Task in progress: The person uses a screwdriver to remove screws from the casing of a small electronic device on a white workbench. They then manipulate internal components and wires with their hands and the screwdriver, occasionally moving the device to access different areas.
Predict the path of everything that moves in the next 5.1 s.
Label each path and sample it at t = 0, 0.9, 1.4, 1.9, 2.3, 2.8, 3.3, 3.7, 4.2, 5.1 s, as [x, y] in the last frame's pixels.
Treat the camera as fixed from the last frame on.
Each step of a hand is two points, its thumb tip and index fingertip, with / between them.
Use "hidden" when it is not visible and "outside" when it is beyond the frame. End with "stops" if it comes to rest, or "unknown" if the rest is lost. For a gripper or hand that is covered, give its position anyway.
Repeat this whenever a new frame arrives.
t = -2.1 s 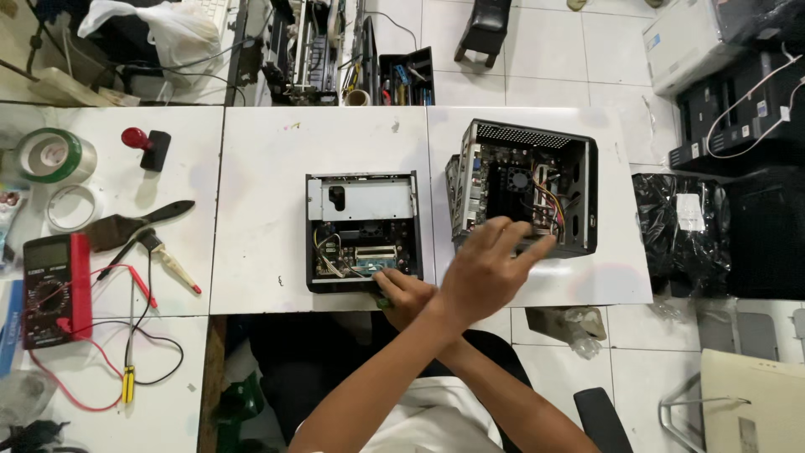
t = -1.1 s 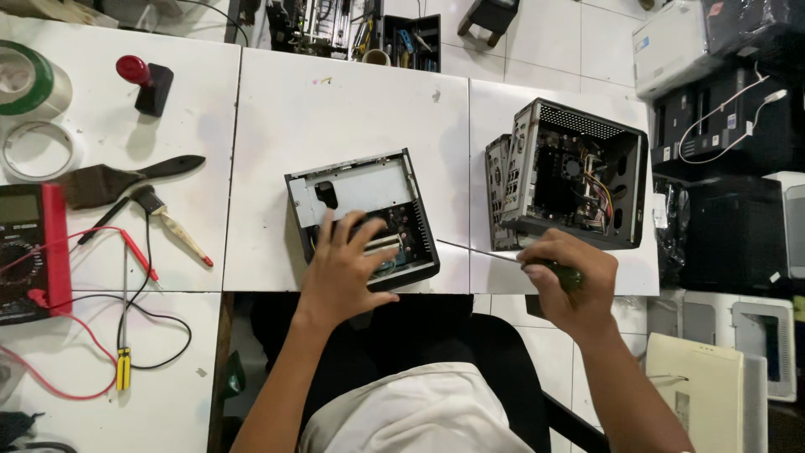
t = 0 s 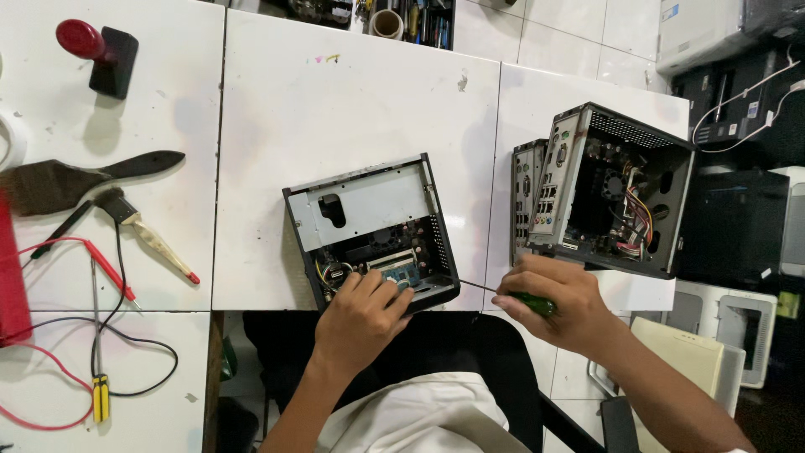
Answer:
green-handled screwdriver: [497, 292] [475, 281] [454, 288] [494, 276] [458, 288] [486, 282] [479, 280] [469, 282] [481, 269] [481, 285]
left hand: [407, 315]/[407, 293] [472, 279]/[469, 279] [417, 322]/[419, 261] [421, 313]/[418, 265] [417, 317]/[415, 269] [457, 280]/[466, 279] [347, 235]/[351, 230] [370, 242]/[374, 234] [317, 242]/[311, 220] [333, 233]/[327, 194]
right hand: [492, 303]/[503, 294] [504, 293]/[488, 287] [498, 304]/[496, 309] [505, 283]/[508, 276] [482, 298]/[484, 296] [492, 296]/[481, 270] [521, 293]/[511, 284] [509, 295]/[508, 287] [498, 284]/[488, 265] [487, 293]/[483, 289]

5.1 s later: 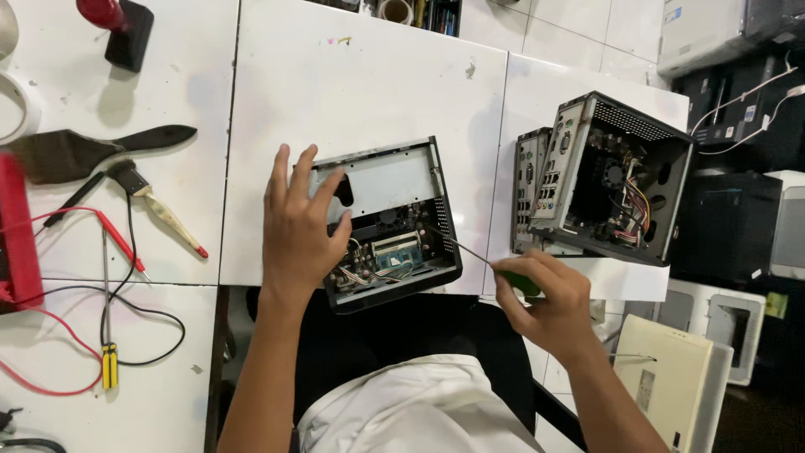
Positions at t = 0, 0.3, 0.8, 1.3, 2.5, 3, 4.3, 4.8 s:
small open black computer case with silver plate: [381, 224] [382, 223] [381, 221] [385, 219] [381, 219] [387, 213] [394, 233] [404, 248]
green-handled screwdriver: [489, 264] [483, 287] [513, 316] [489, 332] [449, 317] [429, 290] [504, 298] [529, 298]
left hand: [346, 213]/[341, 174] [357, 216]/[362, 165] [378, 207]/[364, 165] [370, 203]/[360, 172] [327, 192]/[349, 167] [333, 192]/[350, 173] [361, 244]/[323, 217] [387, 278]/[346, 248]
right hand: [495, 272]/[492, 268] [483, 298]/[485, 291] [522, 322]/[514, 315] [497, 343]/[491, 336] [465, 338]/[461, 324] [447, 308]/[430, 301] [568, 295]/[551, 292] [643, 297]/[585, 307]

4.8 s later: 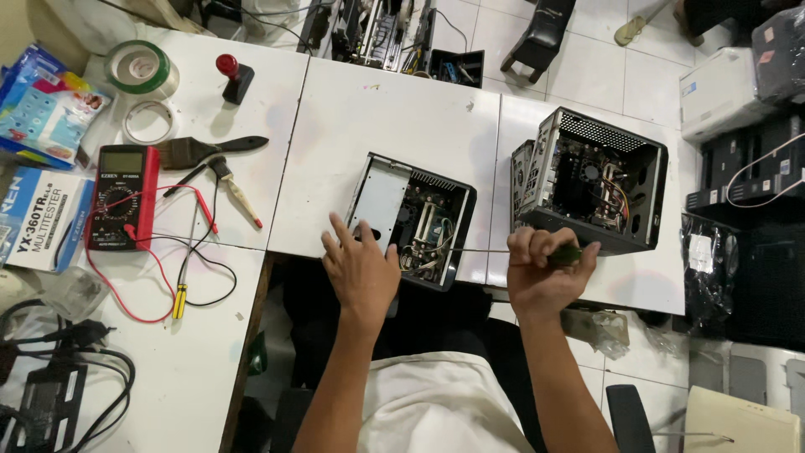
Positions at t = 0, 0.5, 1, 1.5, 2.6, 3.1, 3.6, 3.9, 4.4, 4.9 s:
small open black computer case with silver plate: [409, 223] [404, 222] [389, 228] stops
green-handled screwdriver: [506, 252] [520, 252] [462, 178] [453, 170] [447, 171] [445, 165] [435, 161] [448, 155] [435, 160] [433, 162]
left hand: [394, 244]/[364, 223] [399, 214]/[410, 196] [376, 222]/[386, 202] [380, 222]/[386, 202] [381, 220]/[387, 203] [383, 221]/[388, 203] [385, 220]/[389, 204] [385, 220]/[390, 204] [407, 169]/[418, 159] [412, 163]/[420, 160]
right hand: [599, 244]/[551, 256] [595, 235]/[560, 259] [518, 143]/[493, 176] [486, 135]/[470, 168] [471, 138]/[462, 171] [464, 133]/[455, 168] [443, 125]/[436, 160] [460, 118]/[456, 146] [453, 126]/[441, 163] [448, 143]/[448, 174]

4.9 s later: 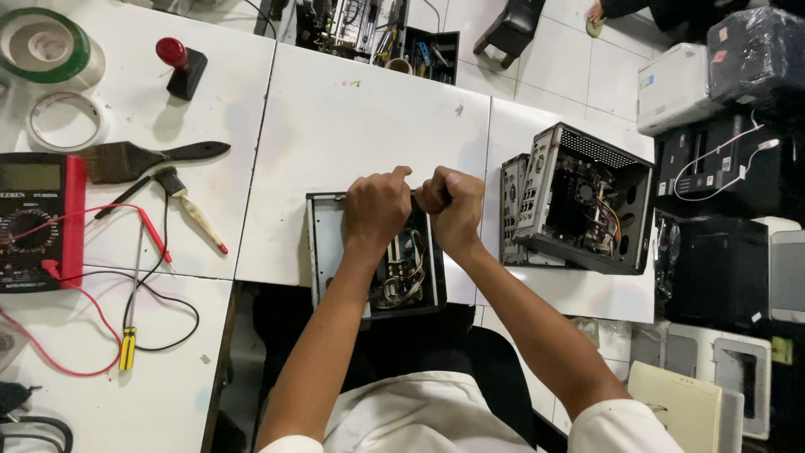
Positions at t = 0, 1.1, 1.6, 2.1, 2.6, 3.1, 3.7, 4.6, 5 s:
green-handled screwdriver: [430, 191] [435, 209] [439, 188] [433, 187] [436, 178] [445, 187] [438, 187] [434, 200] [484, 228]
left hand: [398, 178]/[407, 174] [406, 180]/[421, 185] [401, 180]/[417, 182] [409, 189]/[421, 191] [430, 191]/[437, 191] [432, 194]/[433, 190] [432, 194]/[430, 189] [434, 204]/[428, 197] [426, 204]/[424, 199]
right hand: [448, 172]/[446, 204] [460, 199]/[456, 225] [465, 171]/[465, 196] [456, 172]/[463, 198] [459, 163]/[457, 188] [447, 173]/[477, 194] [444, 175]/[468, 184] [434, 211]/[424, 193] [491, 237]/[496, 227]

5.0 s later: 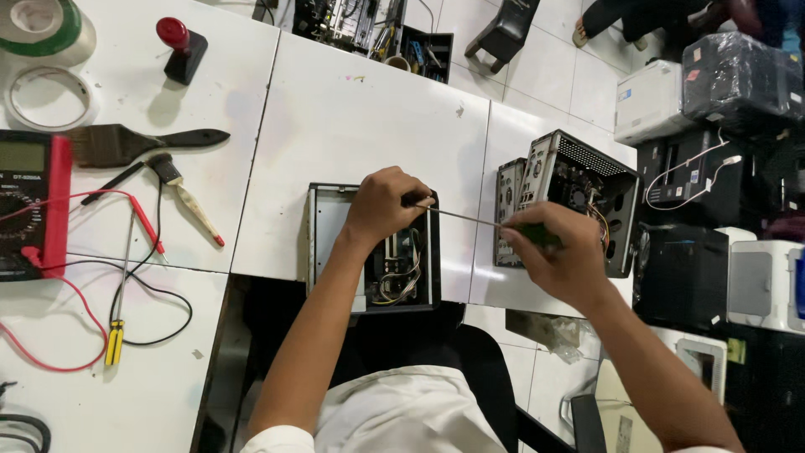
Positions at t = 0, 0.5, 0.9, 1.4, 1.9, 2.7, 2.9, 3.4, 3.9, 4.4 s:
green-handled screwdriver: [493, 224] [495, 254] [471, 248] [493, 253] [472, 215] [461, 201] [449, 201] stops
left hand: [430, 200]/[428, 194] [386, 146]/[390, 138] [378, 141]/[388, 134] [379, 142]/[391, 136] [371, 139]/[384, 134] stops
right hand: [500, 233]/[505, 224] [511, 259]/[498, 257] [485, 247]/[470, 252] [507, 259]/[490, 260] [481, 217]/[472, 214] [469, 193]/[465, 202] [456, 187]/[457, 204] [463, 183]/[463, 196] [466, 185]/[464, 199] [459, 185]/[458, 201]

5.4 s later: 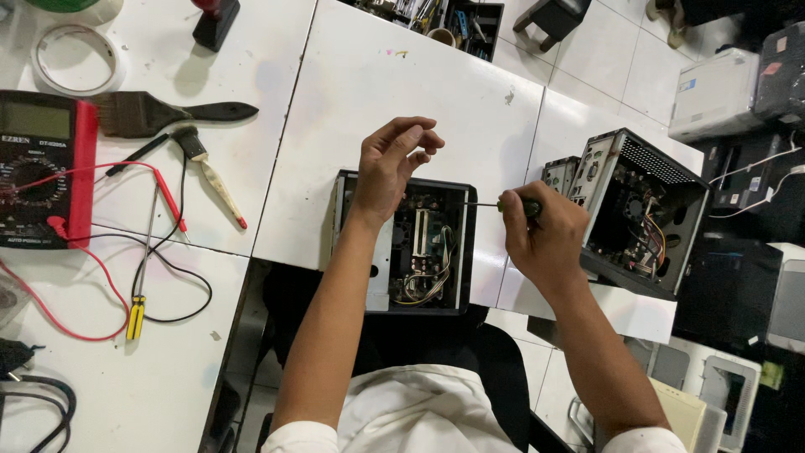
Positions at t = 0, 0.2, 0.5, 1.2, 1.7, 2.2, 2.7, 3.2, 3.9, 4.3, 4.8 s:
green-handled screwdriver: [494, 204] [496, 201] [495, 200] [478, 185] [472, 176] [467, 178] [499, 184] [490, 188] [488, 190] [469, 177] [461, 187]
left hand: [417, 128]/[431, 120] [417, 128]/[432, 120] [418, 127]/[433, 119] [461, 170]/[470, 162] [479, 176]/[465, 190] [483, 185]/[470, 190] [482, 183]/[479, 179] [484, 188]/[479, 185] [484, 188]/[480, 184] [472, 180]/[464, 185] [462, 179]/[466, 177]
right hand: [509, 190]/[508, 204] [514, 185]/[509, 201] [494, 185]/[508, 202] [489, 183]/[495, 181] [488, 168]/[488, 160] [480, 163]/[481, 161] [518, 177]/[512, 145] [500, 172]/[508, 181] [515, 167]/[523, 175] [502, 151]/[495, 152] [500, 153]/[490, 155]

